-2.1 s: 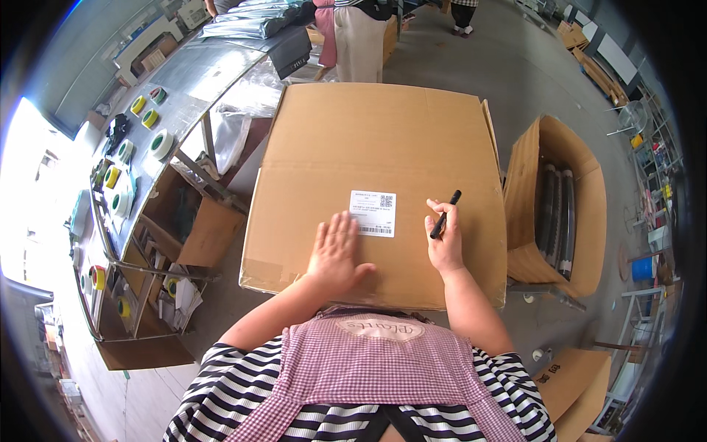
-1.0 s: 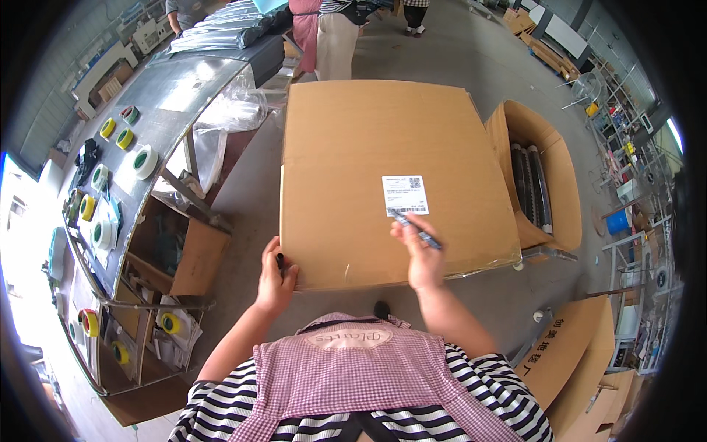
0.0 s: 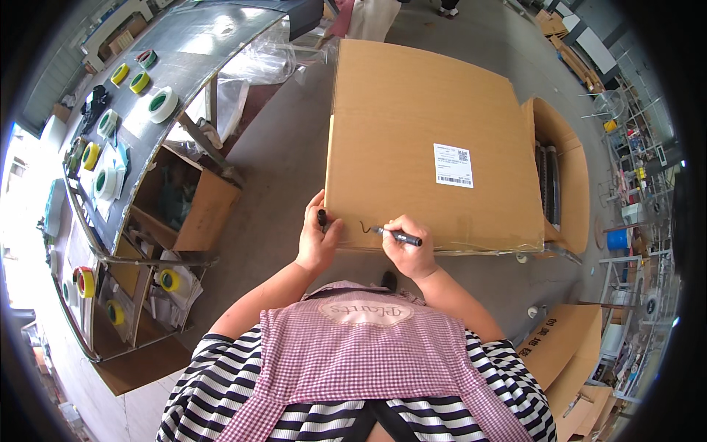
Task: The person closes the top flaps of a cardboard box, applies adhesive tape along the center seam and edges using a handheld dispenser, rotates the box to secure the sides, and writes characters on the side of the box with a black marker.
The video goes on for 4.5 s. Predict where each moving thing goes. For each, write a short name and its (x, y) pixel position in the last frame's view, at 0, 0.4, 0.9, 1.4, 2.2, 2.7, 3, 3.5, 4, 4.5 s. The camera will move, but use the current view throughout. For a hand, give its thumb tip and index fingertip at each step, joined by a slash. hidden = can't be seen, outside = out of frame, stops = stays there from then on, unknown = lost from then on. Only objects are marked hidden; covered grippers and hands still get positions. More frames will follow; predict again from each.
black marker: (399, 235) (422, 235) (435, 236) (429, 237) (430, 243) (431, 243) (427, 248) (428, 249) (427, 252) (429, 257)
left hand: (339, 222)/(332, 201) (335, 222)/(329, 214) (331, 222)/(325, 217) stops
right hand: (387, 231)/(392, 230) (408, 228)/(414, 228) (423, 230)/(428, 230) (418, 233)/(424, 230) (420, 237)/(425, 235) (422, 237)/(428, 236) (420, 241)/(426, 239) (419, 244)/(425, 241) stops

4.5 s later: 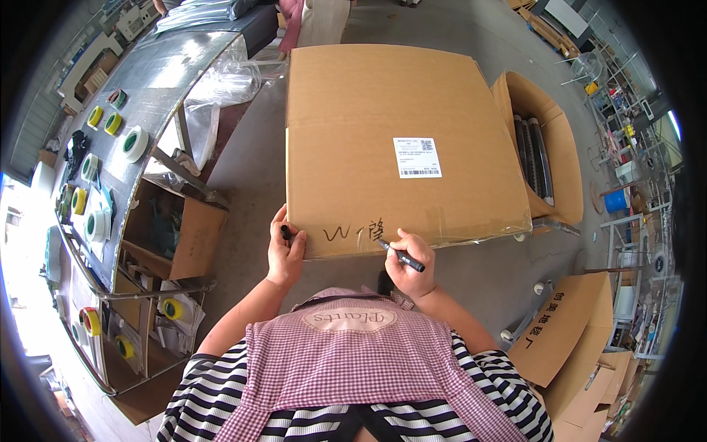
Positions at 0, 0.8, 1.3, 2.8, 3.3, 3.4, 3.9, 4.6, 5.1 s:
black marker: (403, 256) (418, 243) (420, 239) (427, 236) (434, 234) (431, 236) (431, 244) (439, 238) (445, 231)
right hand: (392, 249)/(397, 246) (406, 235)/(411, 234) (408, 233)/(413, 230) (416, 230)/(421, 228) (420, 229)/(426, 228) (420, 230)/(426, 228) (419, 240)/(424, 239) (427, 235)/(430, 233) (431, 228)/(438, 225)

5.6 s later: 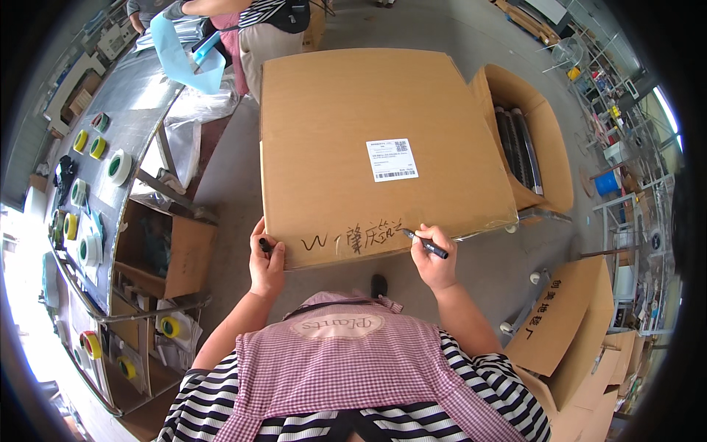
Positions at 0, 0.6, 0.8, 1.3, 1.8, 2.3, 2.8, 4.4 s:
black marker: (426, 244) (424, 249) (426, 250) (425, 254) (440, 237) (441, 242) (445, 236) (458, 224)
black marker cap: (265, 245) (259, 247) (263, 245) (261, 247) (258, 249) (255, 252) (251, 251) (357, 243)
left hand: (280, 244)/(275, 242) (275, 243)/(270, 244) (277, 243)/(272, 244) (274, 244)/(269, 245) (273, 246)/(268, 247) (271, 249)/(267, 249) (268, 249)/(262, 249) (358, 251)/(357, 239)
right hand: (414, 239)/(419, 238) (415, 243)/(420, 243) (415, 243)/(421, 244) (415, 248)/(420, 248) (428, 233)/(433, 231) (430, 235)/(435, 232) (436, 234)/(442, 231) (443, 228)/(442, 220)

